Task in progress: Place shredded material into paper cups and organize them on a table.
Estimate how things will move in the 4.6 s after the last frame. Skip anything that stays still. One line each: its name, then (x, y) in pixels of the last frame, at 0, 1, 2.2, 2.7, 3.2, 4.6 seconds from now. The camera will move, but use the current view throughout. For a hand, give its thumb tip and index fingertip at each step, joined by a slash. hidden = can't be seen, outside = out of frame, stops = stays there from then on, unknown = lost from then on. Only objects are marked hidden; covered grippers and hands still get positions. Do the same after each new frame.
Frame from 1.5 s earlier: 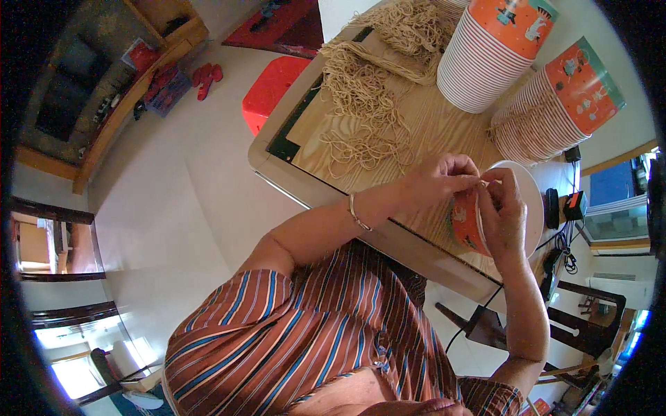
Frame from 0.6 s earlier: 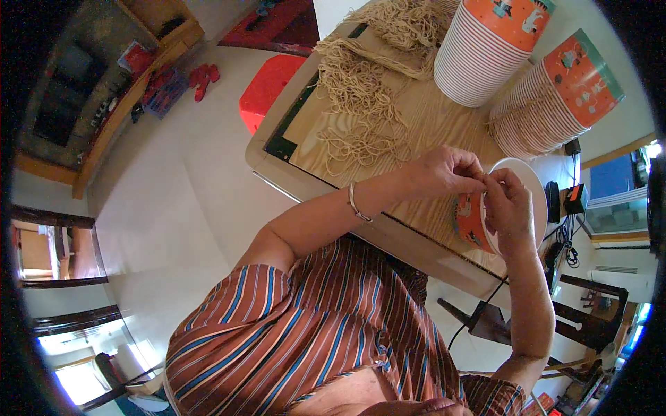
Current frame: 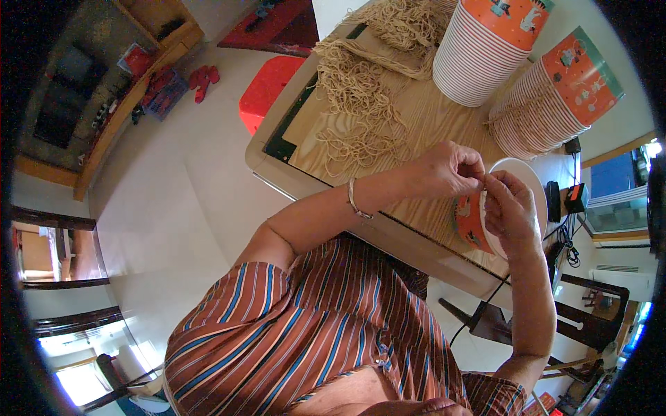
left hand: (478, 186)/(478, 183) (480, 182)/(479, 180) (477, 172)/(479, 176) (479, 166)/(482, 170) (483, 168)/(486, 172) (484, 177)/(486, 181)
right hand: (491, 178)/(485, 186) (487, 183)/(487, 183) (493, 185)/(489, 184) (493, 185)/(498, 169) (494, 178)/(495, 173) (494, 182)/(493, 172)

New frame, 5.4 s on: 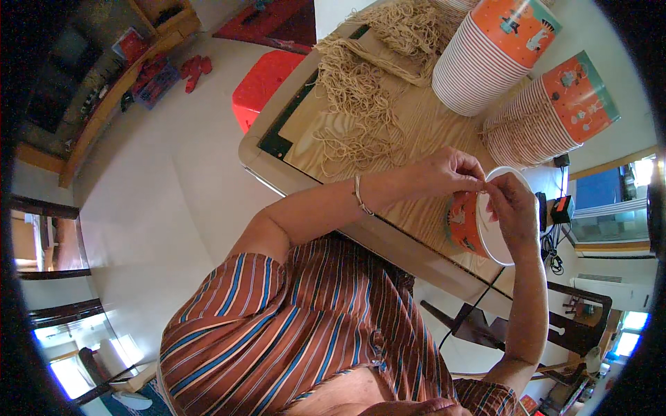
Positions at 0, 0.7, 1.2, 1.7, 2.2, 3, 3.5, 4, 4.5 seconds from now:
orange paper cup with white interior: (489, 216) (489, 216) (489, 216) (488, 215) (489, 216) (492, 218) (492, 218) (495, 207) (498, 180)
piece of tan twine: (485, 185) (482, 192) (480, 194) (479, 192) (481, 193) (484, 195) (487, 196) (489, 208) (490, 172)
left hand: (483, 188)/(481, 188) (474, 198)/(475, 193) (467, 200)/(468, 195) (467, 199)/(467, 192) (473, 200)/(471, 192) (464, 199)/(469, 186) (475, 202)/(476, 195) (472, 212)/(472, 208) (465, 183)/(487, 172)
right hand: (490, 188)/(489, 191) (490, 187)/(490, 192) (495, 191)/(494, 197) (499, 190)/(499, 197) (497, 188)/(499, 195) (496, 193)/(500, 200) (499, 188)/(500, 183) (504, 186)/(510, 180) (505, 188)/(508, 183)

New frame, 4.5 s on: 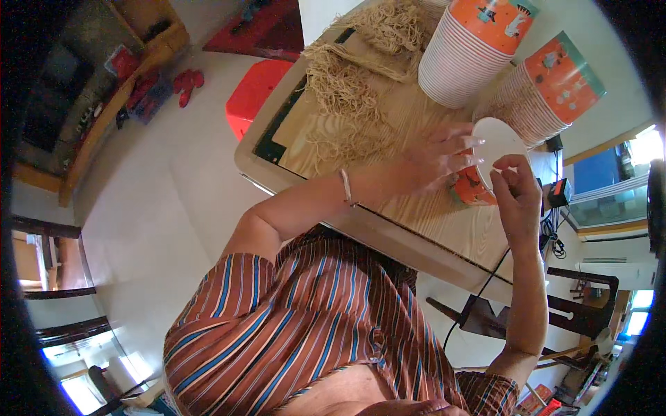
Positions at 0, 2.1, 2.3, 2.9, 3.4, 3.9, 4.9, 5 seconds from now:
orange paper cup with white interior: (489, 166) (484, 191) (484, 191) (484, 190) (490, 192) stops
piece of tan twine: (481, 159) (488, 188) (499, 174) (482, 163) (475, 161) (482, 165) (479, 169) (480, 170)
left hand: (457, 172)/(477, 160) (480, 183)/(480, 178) (491, 168)/(491, 163) (475, 159)/(476, 153) (469, 162)/(471, 153) (464, 127)/(453, 135) (482, 159)/(472, 165) (483, 163)/(473, 167)
right hand: (496, 174)/(499, 168) (514, 213)/(523, 183) (501, 189)/(496, 179) (527, 203)/(538, 177) (478, 167)/(480, 163) (487, 175)/(484, 173) (484, 179)/(487, 176) (486, 180)/(487, 178)

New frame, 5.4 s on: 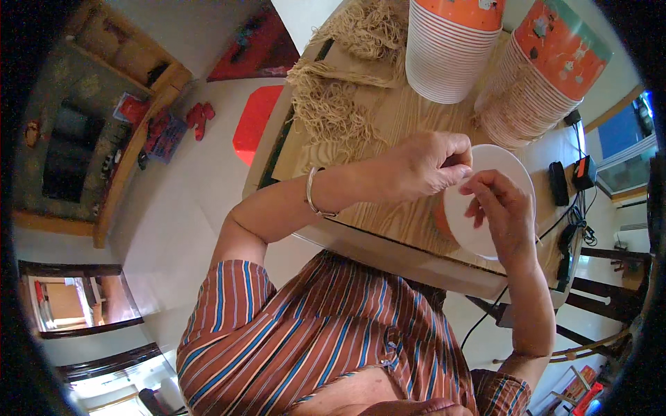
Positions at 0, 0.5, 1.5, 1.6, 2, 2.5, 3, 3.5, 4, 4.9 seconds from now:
piece of tan twine: (468, 177) (474, 173) (466, 181) (466, 181) (463, 182) (463, 179) (460, 180) stops
left hand: (469, 176)/(462, 174) (469, 173)/(462, 167) (443, 165)/(449, 158) (443, 171)/(451, 163) (445, 178)/(451, 169) (442, 177)/(450, 170) (442, 176)/(449, 168) (444, 181)/(449, 173) (441, 180)/(446, 172) (472, 166)/(474, 160)
right hand: (475, 184)/(470, 186) (477, 181)/(480, 182) (476, 186)/(474, 190) (476, 185)/(473, 190) (473, 184)/(472, 190) (472, 183)/(471, 187) (467, 181)/(465, 186) (466, 180)/(461, 185) (464, 177)/(458, 183) (452, 193)/(450, 201)

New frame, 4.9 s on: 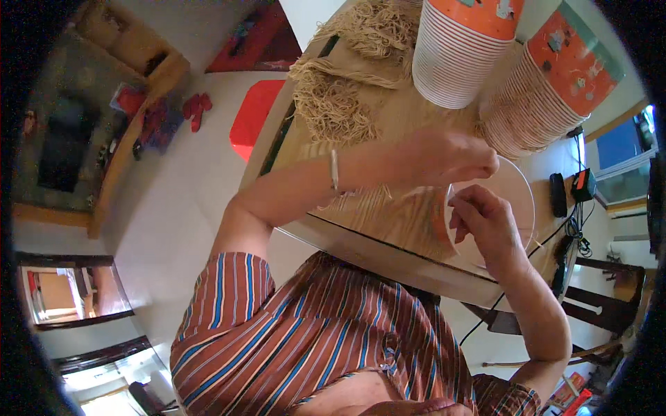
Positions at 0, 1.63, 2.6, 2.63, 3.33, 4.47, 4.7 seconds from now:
left hand: (478, 175)/(480, 170) (452, 211)/(465, 205) (456, 192)/(462, 182) (451, 184)/(457, 176) (448, 208)/(446, 205) (444, 199)/(446, 193) (447, 191)/(445, 188)
right hand: (456, 201)/(453, 208) (475, 183)/(474, 199) (471, 184)/(469, 200) (471, 184)/(469, 199) (467, 186)/(465, 202) (467, 200)/(468, 199) (467, 201)/(466, 198)

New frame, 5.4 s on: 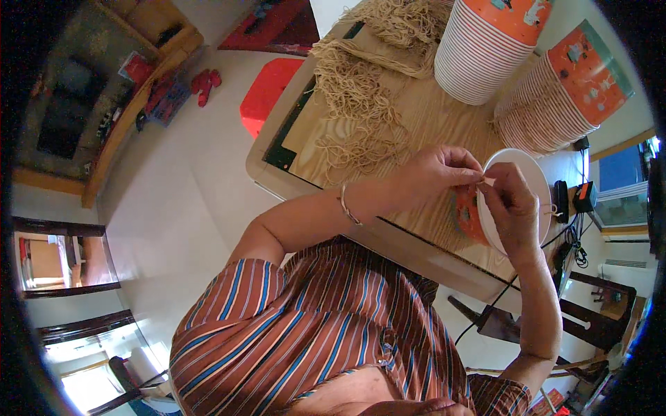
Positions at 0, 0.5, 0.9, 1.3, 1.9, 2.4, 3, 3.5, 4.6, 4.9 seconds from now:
right hand: (485, 186)/(488, 179) (483, 186)/(486, 175) (484, 186)/(487, 183) (485, 184)/(488, 185) (484, 184)/(488, 186) (488, 187)/(489, 181) (489, 182)/(489, 177) (493, 177)/(494, 180) (505, 183)/(503, 185) (498, 186)/(500, 183)

